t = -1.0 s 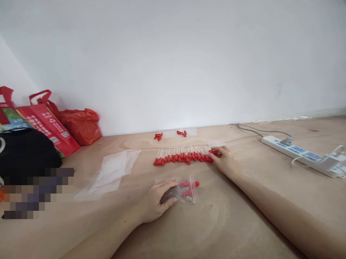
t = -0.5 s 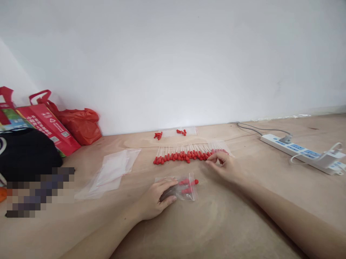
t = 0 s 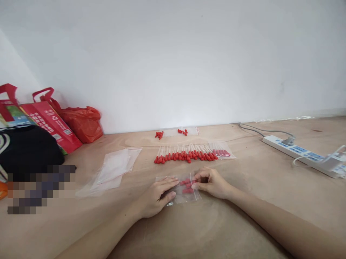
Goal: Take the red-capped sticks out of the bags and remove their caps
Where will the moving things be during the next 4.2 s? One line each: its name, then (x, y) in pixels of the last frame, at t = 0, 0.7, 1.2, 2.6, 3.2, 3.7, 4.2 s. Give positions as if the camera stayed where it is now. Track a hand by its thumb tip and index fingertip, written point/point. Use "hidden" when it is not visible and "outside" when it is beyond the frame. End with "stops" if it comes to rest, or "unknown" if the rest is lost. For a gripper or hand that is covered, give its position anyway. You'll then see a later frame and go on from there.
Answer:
clear zip bag: (180, 189) (180, 189) (179, 187) (176, 187) (167, 189) (164, 201) (167, 201)
bunch of red-capped sticks: (187, 186) (188, 187) (190, 183) (212, 157) (208, 152) (210, 153) (214, 153)
left hand: (175, 192)/(182, 183) (177, 201)/(182, 182) (177, 201)/(182, 182) (173, 193)/(178, 181) (183, 198)/(184, 181) (168, 178)/(170, 169) (166, 180)/(169, 172)
right hand: (191, 187)/(192, 185) (192, 196)/(190, 187) (193, 191)/(189, 182) (219, 155)/(220, 153) (208, 151)/(206, 150) (205, 154)/(205, 153) (221, 147)/(221, 148)

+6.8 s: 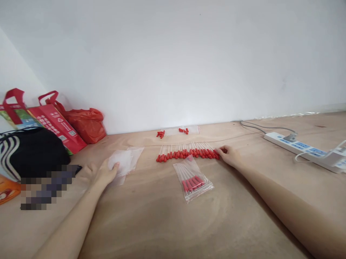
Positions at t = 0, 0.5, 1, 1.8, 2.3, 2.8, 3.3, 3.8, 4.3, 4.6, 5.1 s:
clear zip bag: (192, 178) (192, 178) (191, 189) (183, 184) (180, 187) (179, 188) (179, 189) (178, 188) (181, 185) stops
bunch of red-capped sticks: (189, 183) (189, 183) (192, 195) (188, 189) stops
bunch of red-capped sticks: (196, 178) (196, 178) (196, 187) (190, 184) (189, 184) (187, 184) (187, 188) (186, 185) (182, 180) stops
right hand: (216, 149)/(217, 152) (204, 161)/(210, 168) (193, 174)/(188, 171) (200, 186)/(202, 187) (202, 186)/(200, 187) (199, 186)/(202, 190) (196, 182)/(201, 187) (197, 184)/(199, 188) (200, 181)/(195, 184) (194, 181)/(188, 180) (195, 199)/(192, 185)

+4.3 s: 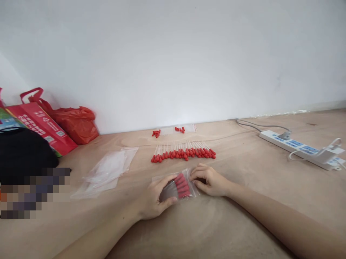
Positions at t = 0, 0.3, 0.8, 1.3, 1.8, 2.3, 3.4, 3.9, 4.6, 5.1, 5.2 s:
bunch of red-capped sticks: (181, 191) (182, 191) (182, 192) (182, 191) (187, 189) (189, 186) (208, 166) (192, 172) (179, 182) stops
left hand: (176, 197)/(179, 176) (176, 199)/(179, 177) (176, 197)/(179, 179) (176, 198)/(180, 180) (177, 199)/(179, 184) (176, 198)/(180, 184) (173, 201)/(178, 184) (187, 166)/(192, 170) (187, 171)/(189, 172) (175, 168)/(170, 157) (176, 170)/(166, 156)
right hand: (196, 182)/(191, 185) (190, 182)/(184, 181) (191, 202)/(187, 187) (189, 199)/(188, 188) (193, 196)/(193, 188) (190, 193)/(191, 187) (212, 169)/(212, 164) (198, 175)/(193, 173) (189, 186)/(183, 186) (191, 189)/(185, 187) (190, 192)/(184, 191)

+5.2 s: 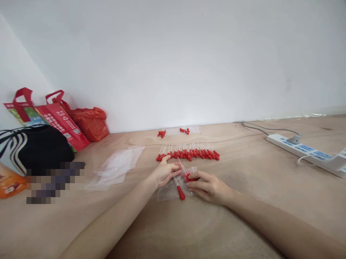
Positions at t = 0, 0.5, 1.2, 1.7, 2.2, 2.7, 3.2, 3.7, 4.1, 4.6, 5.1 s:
bunch of red-capped sticks: (181, 181) (183, 179) (176, 171) (163, 151) (162, 152) stops
bunch of red-capped sticks: hidden hidden hidden (184, 177) (184, 177) (184, 177) (184, 178) (187, 181) (194, 183) (206, 170) (205, 153)
left hand: (180, 168)/(171, 155) (183, 169)/(171, 155) (180, 159)/(175, 153) (174, 138)/(174, 139) (173, 140)/(172, 140) (179, 166)/(181, 166) (183, 185)/(186, 174) (183, 187)/(188, 177) (182, 190)/(186, 175) (176, 189)/(179, 174) (186, 190)/(193, 179)
right hand: (192, 190)/(187, 188) (191, 193)/(186, 191) (189, 196)/(183, 191) (201, 182)/(195, 181) (203, 181)/(198, 181) (202, 181)/(203, 182) (192, 186)/(191, 181) (191, 187)/(188, 180) (200, 189)/(200, 184) (213, 170)/(214, 166) (215, 152)/(216, 153)

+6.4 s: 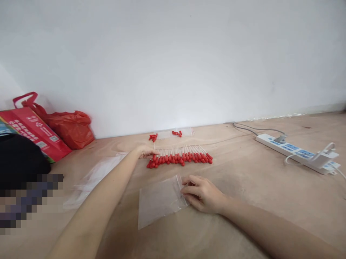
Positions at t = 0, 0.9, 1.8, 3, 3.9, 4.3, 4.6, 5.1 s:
clear zip bag: (162, 200) (167, 202) hidden (110, 197) stops
clear dropper stick: hidden hidden hidden hidden (182, 166) (178, 181) (175, 182) (174, 185)
red rubber cap: hidden hidden hidden hidden (171, 170) (170, 182) (169, 182) (169, 186)
left hand: (161, 155)/(157, 151) (173, 193)/(178, 181) unknown
right hand: (187, 196)/(181, 197) (183, 210)/(178, 203) (188, 205)/(181, 202) (201, 161)/(202, 144) (196, 166)/(197, 151) (180, 184)/(177, 177) (179, 183)/(177, 181) (181, 185)/(181, 187)

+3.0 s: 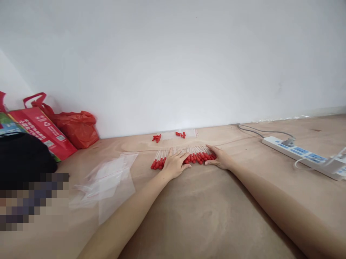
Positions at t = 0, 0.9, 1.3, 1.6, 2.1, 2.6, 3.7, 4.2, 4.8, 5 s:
clear dropper stick: hidden (188, 169) (184, 184) (181, 185) (180, 187) (188, 171) (193, 179) stops
red rubber cap: hidden (177, 172) (176, 184) (174, 184) (175, 189) (161, 177) (164, 176) stops
red-capped stick: hidden hidden (154, 162) (154, 162) (154, 162) (154, 162) (155, 166) (155, 160) (182, 185) (183, 187)
left hand: (192, 166)/(191, 154) (174, 174)/(176, 172) (170, 186)/(174, 183) (178, 185)/(180, 181) (176, 188)/(179, 191) (161, 177)/(166, 173) (159, 169)/(158, 166) (156, 161)/(152, 166) (173, 188)/(173, 188) (176, 189)/(177, 188)
right hand: (205, 163)/(206, 145) (201, 168)/(202, 153) (184, 186)/(181, 179) (184, 185)/(182, 183) (186, 188)/(186, 189) (198, 175)/(190, 170) (190, 185)/(192, 178) (193, 177)/(192, 173) (193, 185)/(190, 170) (190, 187)/(188, 183)

